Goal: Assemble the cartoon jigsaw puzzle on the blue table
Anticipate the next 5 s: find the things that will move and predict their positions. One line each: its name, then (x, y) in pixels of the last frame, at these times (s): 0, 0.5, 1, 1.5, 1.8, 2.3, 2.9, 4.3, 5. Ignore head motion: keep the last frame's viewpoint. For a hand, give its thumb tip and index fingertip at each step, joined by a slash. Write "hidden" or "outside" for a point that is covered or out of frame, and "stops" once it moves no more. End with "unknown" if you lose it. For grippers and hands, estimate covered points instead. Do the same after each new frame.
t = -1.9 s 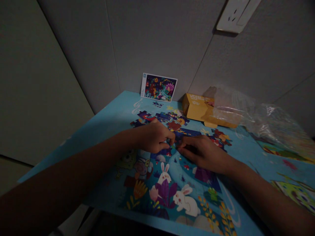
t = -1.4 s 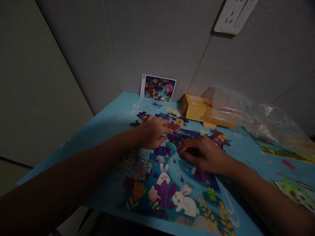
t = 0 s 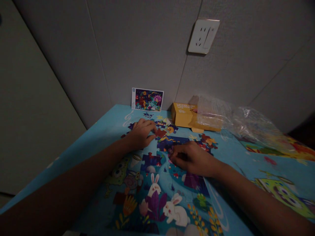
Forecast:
reddish-brown puzzle piece: (161, 134) (158, 135) (165, 142) (166, 140) (168, 139) (169, 141) (168, 139) (130, 123) (130, 123)
left hand: (155, 136)/(156, 133) (157, 140)/(159, 129) (160, 135)/(164, 133) (163, 138)/(163, 139) (163, 144)/(159, 145) (163, 145)/(160, 146) (165, 145)/(171, 131) (158, 132)/(161, 132) (145, 138)/(150, 132)
right hand: (174, 159)/(175, 163) (174, 159)/(175, 162) (170, 148)/(173, 150) (169, 150)/(170, 141) (169, 149)/(169, 131) (170, 149)/(170, 133) (170, 148)/(172, 133) (171, 149)/(167, 133) (171, 150)/(166, 145)

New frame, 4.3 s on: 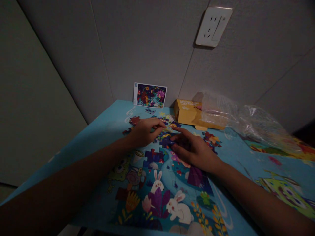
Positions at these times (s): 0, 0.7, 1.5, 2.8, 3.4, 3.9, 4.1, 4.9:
dark blue puzzle piece with orange figure: hidden hidden hidden (159, 133) (156, 143) (154, 144) stops
left hand: (162, 129)/(164, 129) (148, 134)/(153, 128) (148, 134)/(154, 128) (156, 129)/(162, 126) (160, 138)/(156, 139) (158, 137)/(153, 139) (157, 139)/(154, 138) (154, 146)/(155, 142)
right hand: (174, 146)/(171, 130) (174, 147)/(169, 142) (164, 121)/(165, 119) (164, 132)/(167, 137) (159, 142)/(164, 146) (157, 142)/(160, 145) (157, 143)/(159, 145) (160, 144)/(165, 148)

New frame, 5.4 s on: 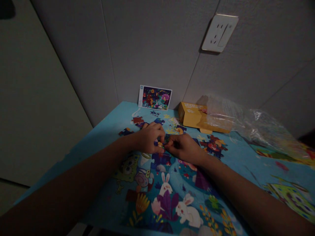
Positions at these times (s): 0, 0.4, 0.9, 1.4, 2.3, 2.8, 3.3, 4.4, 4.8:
left hand: (162, 153)/(161, 144) (162, 147)/(161, 143) (161, 143)/(161, 143) (159, 139)/(159, 140) (160, 138)/(159, 140) (161, 133)/(154, 139) (157, 139)/(149, 140) (154, 132)/(147, 133) (154, 124)/(148, 128)
right hand: (168, 148)/(171, 150) (170, 151)/(175, 153) (177, 151)/(186, 153) (176, 151)/(186, 153) (176, 151)/(184, 153) (175, 149)/(176, 149) (204, 140)/(202, 135) (181, 131)/(184, 124) (207, 134)/(208, 133)

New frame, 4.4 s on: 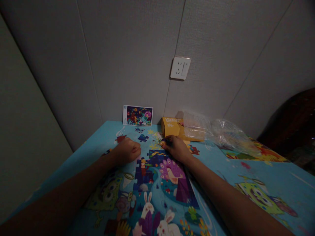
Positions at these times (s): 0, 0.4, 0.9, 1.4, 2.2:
yellow and orange puzzle piece: hidden hidden hidden (159, 151) (142, 141)
left hand: (137, 150)/(130, 153) (137, 142)/(131, 146) (140, 145)/(137, 149) (148, 164)/(160, 158) (137, 147)/(140, 146)
right hand: (163, 145)/(166, 138) (186, 145)/(187, 144) (183, 141)/(182, 138) (161, 143)/(157, 145) unknown

